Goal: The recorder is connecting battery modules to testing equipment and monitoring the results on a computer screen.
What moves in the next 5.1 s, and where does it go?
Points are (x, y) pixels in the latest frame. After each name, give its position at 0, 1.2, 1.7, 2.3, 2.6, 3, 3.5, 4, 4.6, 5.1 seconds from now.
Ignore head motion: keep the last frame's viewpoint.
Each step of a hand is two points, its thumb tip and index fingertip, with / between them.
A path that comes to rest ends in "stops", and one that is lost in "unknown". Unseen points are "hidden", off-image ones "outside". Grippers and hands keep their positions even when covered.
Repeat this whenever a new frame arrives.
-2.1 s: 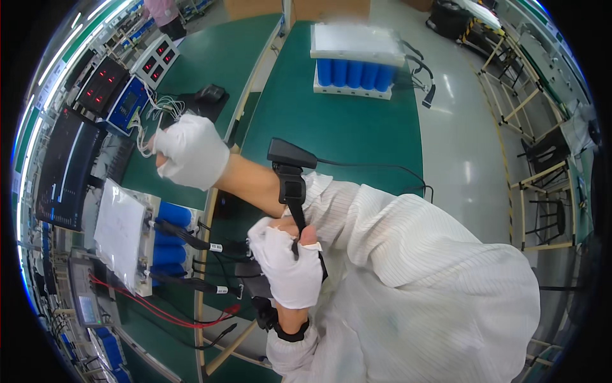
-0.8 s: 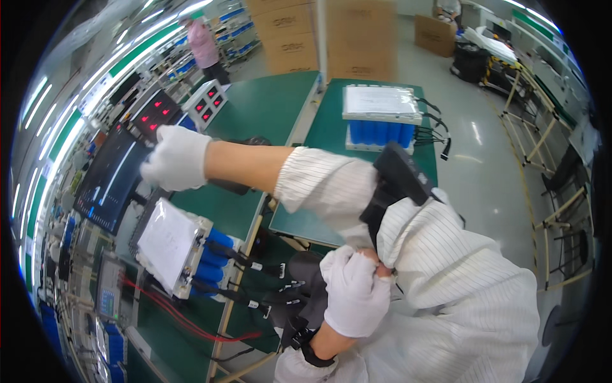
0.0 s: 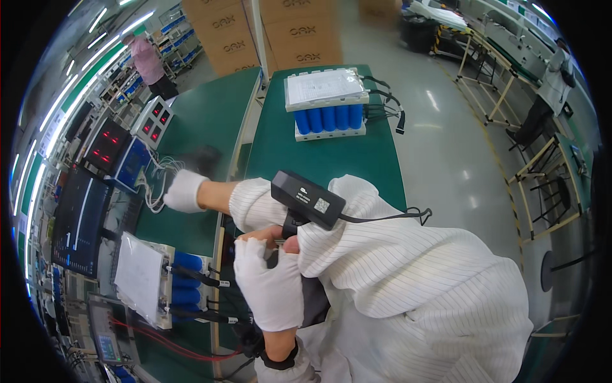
blue-cell battery module with paper sheet on top: (158, 282) (158, 282) (153, 277) (329, 157) (374, 155) (338, 166) (331, 167) (334, 144) hidden hidden
left hand: (287, 242)/(272, 231) (86, 266)/(91, 266) (120, 254)/(133, 267) (261, 166)/(268, 171) (329, 150)/(322, 156) (306, 166)/(298, 171) (289, 157)/(290, 156) (273, 149)/(278, 158) outside outside
right hand: (170, 204)/(171, 201) (198, 297)/(215, 311) (164, 274)/(187, 287) (374, 117)/(389, 145) (410, 122)/(418, 146) (374, 133)/(383, 151) (386, 198)/(383, 196) (375, 172)/(375, 180) (127, 340)/(136, 342) unknown

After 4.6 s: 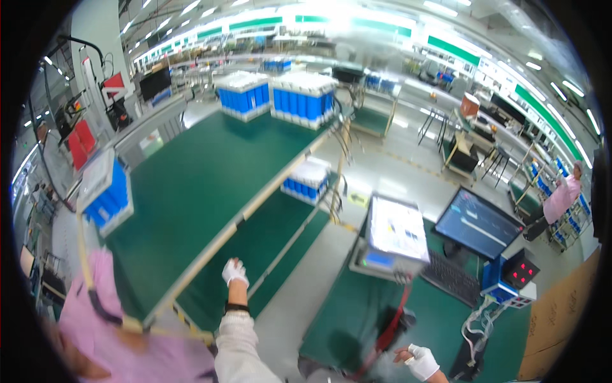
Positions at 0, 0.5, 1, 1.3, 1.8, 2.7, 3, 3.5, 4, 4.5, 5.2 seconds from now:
blue-cell battery module with paper sheet on top: hidden hidden hidden hidden (231, 267) (264, 357) outside (458, 382) (440, 351) stops
left hand: (231, 259)/(234, 259) (224, 227)/(229, 230) (320, 305)/(318, 297) (311, 306)/(315, 310) (252, 314)/(256, 310) (215, 323)/(210, 312) outside/(266, 350) (425, 348)/(414, 350) (412, 324)/(409, 321) (475, 319)/(471, 306) (502, 322)/(496, 323)
right hand: (403, 354)/(398, 354) (217, 251)/(204, 230) (210, 256)/(203, 236) (208, 249)/(202, 232) (239, 253)/(237, 249) (286, 340)/(293, 336) outside (476, 374)/(466, 379) (463, 339)/(454, 346) (474, 329)/(475, 324) (489, 333)/(492, 327)

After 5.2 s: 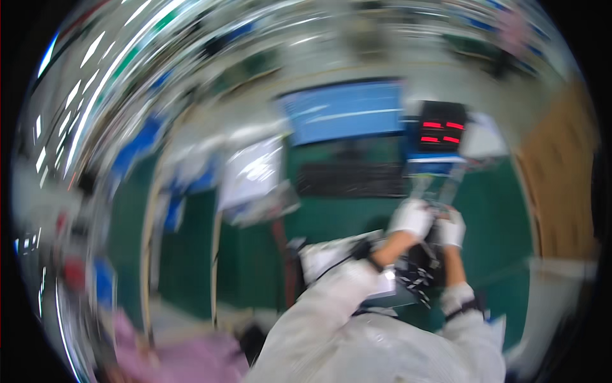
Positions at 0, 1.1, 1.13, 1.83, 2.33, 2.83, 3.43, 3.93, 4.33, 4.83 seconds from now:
white test cable harness with connector: hidden (420, 194) (420, 194) (418, 190) (407, 199) stops
thin grey test wire bundle with connector board: hidden hidden hidden hidden (439, 216) (435, 228) (445, 224) (449, 223) stops
left hand: (430, 211)/(427, 213) (424, 206)/(424, 203) (424, 206)/(424, 203) (423, 205)/(422, 203) (405, 214)/(403, 201) (413, 235)/(412, 243) (423, 243)/(418, 247) (425, 243)/(420, 245) stops
right hand: (440, 219)/(443, 209) (441, 199)/(431, 193) (440, 199)/(431, 193) (434, 197)/(425, 194) (438, 243)/(447, 237) (423, 265)/(434, 258) (440, 235)/(431, 231) stops

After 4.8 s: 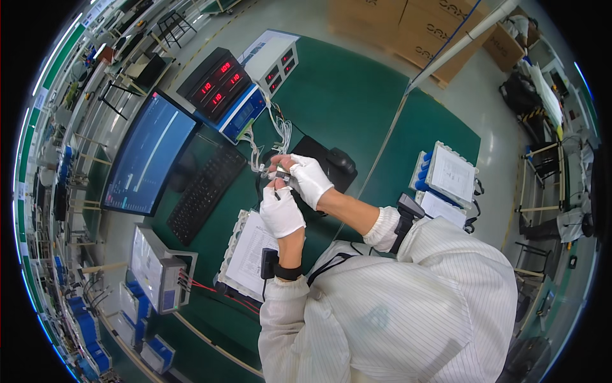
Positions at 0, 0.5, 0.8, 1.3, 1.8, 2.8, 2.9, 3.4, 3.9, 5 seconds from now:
black barcode scanner: (226, 289) (226, 289) (226, 289) (226, 289) (226, 289) (226, 289) (226, 289) (227, 291) (236, 309) (226, 290)
thin grey test wire bundle with connector board: (284, 140) (281, 138) (281, 138) (278, 138) (299, 159) (295, 150) (302, 156) stops
left hand: (280, 179)/(277, 182) (283, 180)/(281, 182) (282, 178)/(282, 180) (280, 179)/(281, 181) (247, 230)/(244, 223) (238, 316)/(233, 316) (236, 308)/(223, 308) (241, 292)/(231, 289) (250, 314)/(249, 309) (240, 293)/(228, 297)
right hand: (286, 157)/(275, 161) (285, 156)/(274, 159) (284, 157)/(274, 161) (280, 161)/(270, 165) (312, 167)/(309, 172) (323, 180)/(327, 171) (328, 178)/(327, 169) (339, 169)/(335, 153) (339, 171)/(333, 156) (338, 174)/(331, 161)

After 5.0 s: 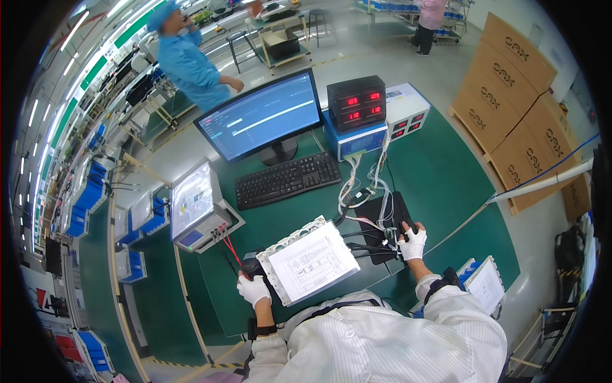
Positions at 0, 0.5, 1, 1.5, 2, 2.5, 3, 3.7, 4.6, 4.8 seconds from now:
left hand: (258, 278)/(244, 273) (280, 274)/(263, 268) stops
right hand: (403, 237)/(405, 224) (403, 236)/(405, 223) (404, 236)/(406, 223) (404, 236)/(406, 222) (404, 236)/(407, 221) (406, 235)/(409, 221) (406, 235)/(409, 221) (406, 234)/(416, 217) stops

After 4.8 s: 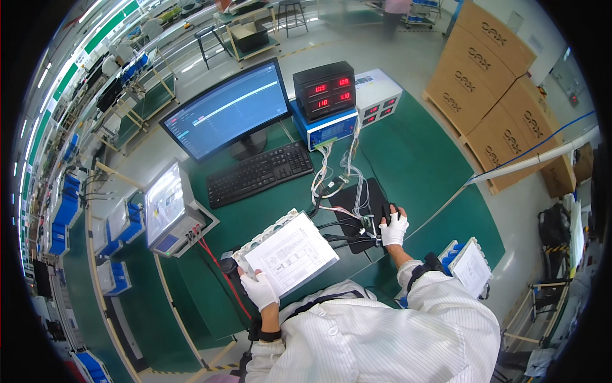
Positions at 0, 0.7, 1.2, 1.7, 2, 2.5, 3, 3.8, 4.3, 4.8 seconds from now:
black barcode scanner: (229, 267) (229, 267) (229, 267) (229, 267) (229, 267) (229, 267) (229, 267) (232, 268) (226, 272) (233, 283)
left hand: (257, 272)/(240, 267) (257, 271)/(239, 268) (257, 272)/(240, 268) (257, 272)/(240, 267) (257, 272)/(240, 267) (256, 271)/(240, 267) (257, 271)/(240, 267) (243, 277)/(227, 273) (237, 279)/(231, 274) (241, 295)/(239, 289)

